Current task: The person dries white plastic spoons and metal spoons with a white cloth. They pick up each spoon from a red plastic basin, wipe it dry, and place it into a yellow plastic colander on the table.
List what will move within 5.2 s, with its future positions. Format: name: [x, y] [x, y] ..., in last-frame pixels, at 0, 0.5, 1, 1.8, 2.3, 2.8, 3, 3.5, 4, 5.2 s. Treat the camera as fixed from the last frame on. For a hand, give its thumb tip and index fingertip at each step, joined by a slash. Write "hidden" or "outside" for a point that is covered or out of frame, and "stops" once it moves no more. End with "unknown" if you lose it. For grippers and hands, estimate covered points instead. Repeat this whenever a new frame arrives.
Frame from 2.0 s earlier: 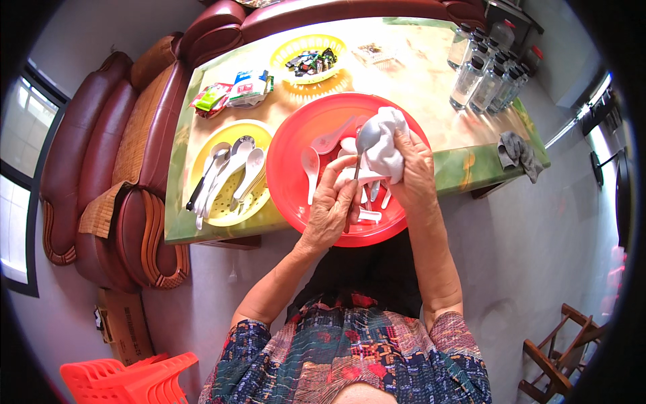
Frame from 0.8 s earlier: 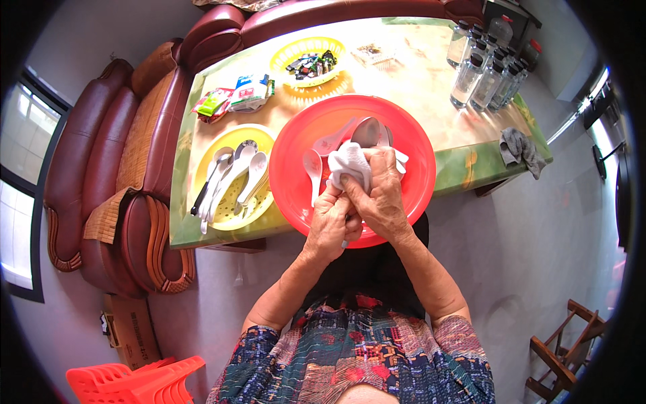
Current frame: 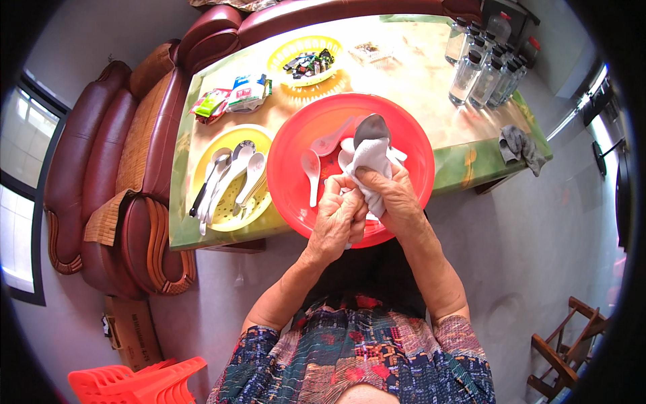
white cloth: [369, 167] [366, 159] [359, 204] [350, 206] [376, 178] [376, 154] [384, 144] [363, 135] [363, 137] [365, 154]
large metal spoon: [364, 162] [362, 166] [322, 152] [317, 156] [320, 154] [338, 164] [347, 176] [352, 182] [358, 183] [360, 189]
left hand: [357, 190]/[360, 185] [349, 124]/[357, 127] [292, 99]/[307, 107] [296, 117]/[314, 121] [333, 155]/[355, 150] [341, 161]/[365, 155] [351, 175]/[372, 179] [356, 190]/[369, 204] [360, 191]/[377, 209] [364, 197]/[358, 194]
right hand: [362, 166]/[357, 159] [353, 165]/[349, 166] [350, 217]/[345, 216] [339, 214]/[333, 210] [357, 181]/[364, 158] [385, 163]/[379, 138] [390, 154]/[382, 135] [364, 150]/[359, 134] [363, 147]/[361, 134] [364, 168]/[361, 157]

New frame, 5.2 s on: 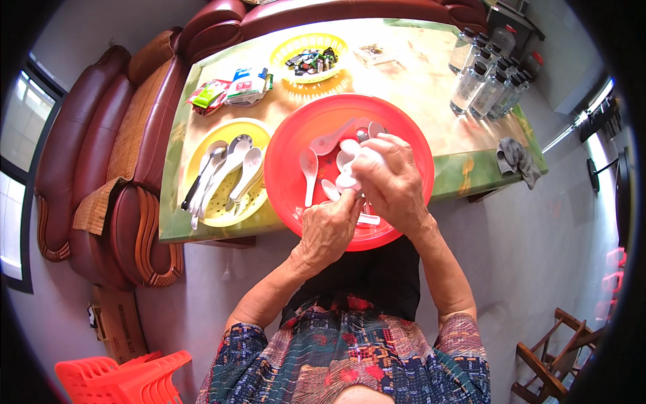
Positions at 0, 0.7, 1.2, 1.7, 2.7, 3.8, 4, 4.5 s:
white cloth: [367, 157] [365, 171] [367, 165] [361, 217] [380, 198] [406, 187] [426, 189] [435, 189]
large metal spoon: [358, 192] [359, 165] [359, 182] [324, 177] [191, 169] [219, 169] [225, 165] [225, 165]
white plastic spoon with flower print: [350, 182] [350, 182] [350, 182] [350, 182] [350, 182] [350, 182] [350, 182] [372, 178]
left hand: [363, 200]/[356, 196] [356, 200]/[352, 192] [332, 145]/[339, 146] [299, 131]/[306, 132] [201, 174]/[201, 165] [216, 181]/[209, 172] [270, 166]/[265, 156] [386, 182]/[377, 176]
right hand: [365, 170]/[363, 159] [369, 159]/[355, 148] [356, 167]/[348, 155] [350, 222]/[342, 211] [372, 202]/[373, 185] [405, 184]/[402, 170] [430, 183]/[418, 172] [441, 185]/[424, 173]

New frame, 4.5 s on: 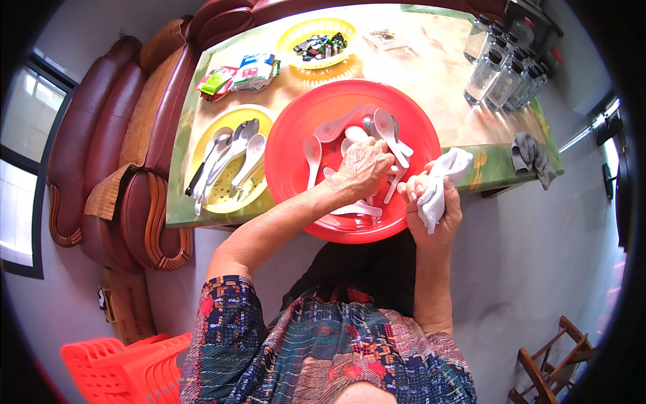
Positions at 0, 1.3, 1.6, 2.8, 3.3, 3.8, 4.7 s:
white cloth: [441, 184] [426, 177] [411, 154] [378, 146] [367, 211] [358, 186] [387, 160]
white plastic spoon with flower print: [376, 169] [335, 136] [374, 165] [359, 174] [366, 168] [363, 154] [376, 178]
left hand: [392, 173]/[384, 166] [295, 141]/[297, 143] [344, 182]/[344, 178] [335, 164]/[359, 199] [321, 159]/[379, 172] [336, 162]/[366, 177] [379, 200]/[348, 152]
right hand: [448, 180]/[430, 166] [426, 174]/[432, 150] [402, 154]/[411, 132] [372, 158]/[372, 144] [366, 216]/[355, 201] [365, 190]/[360, 174] [396, 145]/[388, 133]

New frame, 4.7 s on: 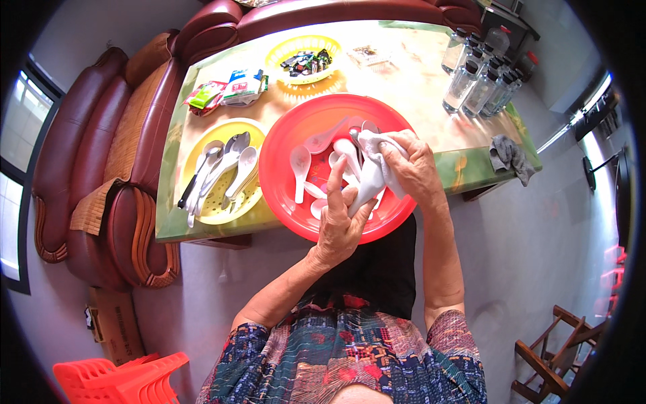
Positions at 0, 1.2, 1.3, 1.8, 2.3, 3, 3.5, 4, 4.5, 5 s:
white cloth: [376, 167] [373, 165] [381, 163] [342, 194] [348, 159] [361, 193] [360, 159] [337, 171] [341, 163] [341, 160]
white plastic spoon with flower print: [365, 184] [353, 164] [357, 166] [330, 159] [333, 159] [319, 154] [353, 183] [331, 162] [335, 174] [335, 185]
left hand: [369, 204]/[339, 161] [338, 174]/[352, 184] [340, 174]/[356, 191] [332, 163]/[339, 152] [326, 157]/[352, 155] [308, 150]/[341, 159] [342, 183]/[357, 176] [308, 153]/[332, 141] [312, 156]/[349, 146] [316, 159]/[350, 148]
right hand: [384, 152]/[375, 142] [382, 153]/[371, 142] [384, 150]/[370, 142] [348, 200]/[350, 176] [350, 167]/[352, 140] [362, 200]/[357, 174] [361, 149]/[354, 134] [342, 181]/[336, 162] [341, 169]/[340, 154] [345, 165]/[347, 148]

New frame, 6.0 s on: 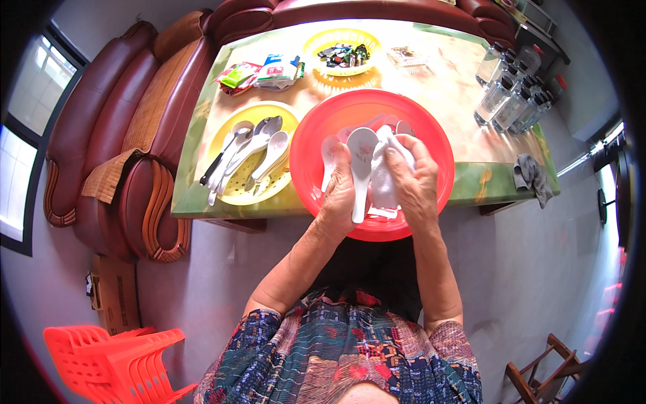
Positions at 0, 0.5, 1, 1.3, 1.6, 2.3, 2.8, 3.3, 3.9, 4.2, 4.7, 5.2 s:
white cloth: [388, 167] [374, 216] [391, 158] [413, 153] [380, 163] [382, 204] [370, 228] [366, 213] [373, 183] [408, 200] [399, 193] [394, 195]
white plastic spoon with flower print: [361, 165] [358, 160] [375, 196] [378, 182] [370, 185] [374, 157] [343, 159] [355, 175] [362, 179] [374, 176] [379, 203] [377, 204]
left hand: [333, 144]/[372, 136] [328, 147]/[370, 151] [364, 159]/[388, 166] [379, 180]/[381, 177] [381, 186]/[383, 182] [369, 159]/[369, 144] [332, 152]/[350, 147] [328, 167]/[364, 163] [358, 181]/[366, 157] [380, 193]/[366, 155] [388, 210]/[366, 168] [387, 209]/[371, 171]
right hand: [387, 152]/[387, 141] [363, 208]/[363, 193] [390, 167]/[399, 137] [407, 153]/[407, 145] [389, 172]/[391, 147] [386, 170]/[377, 163] [365, 227]/[364, 207] [365, 224]/[359, 202] [368, 189]/[368, 173] [412, 187]/[416, 172] [399, 177]/[404, 160] [395, 178]/[397, 162]

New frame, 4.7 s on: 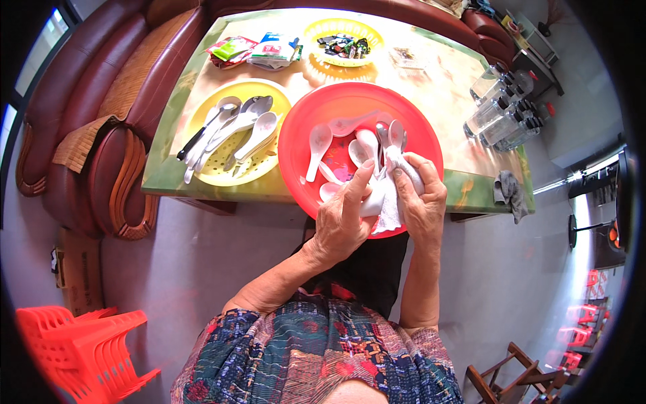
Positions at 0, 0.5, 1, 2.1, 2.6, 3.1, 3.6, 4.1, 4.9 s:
white cloth: [392, 192] [387, 193] [394, 183] [364, 196] [356, 187] [354, 221] [364, 209] stops
white plastic spoon with flower print: [371, 200] [370, 201] [368, 197] [358, 163] [337, 160] [343, 161] [250, 114] [259, 130] [249, 140]
left hand: [377, 208]/[365, 162] [377, 207]/[371, 166] [365, 202]/[368, 182] [346, 161]/[360, 161] [344, 169]/[360, 143] [326, 151]/[341, 134] [243, 118]/[243, 113] [260, 134]/[250, 125] [253, 156]/[239, 138]
right hand: [394, 176]/[402, 160] [390, 176]/[395, 161] [419, 162]/[413, 153] [360, 194]/[363, 180] [357, 182]/[362, 164] [347, 223]/[351, 200] [362, 215]/[366, 195] unknown

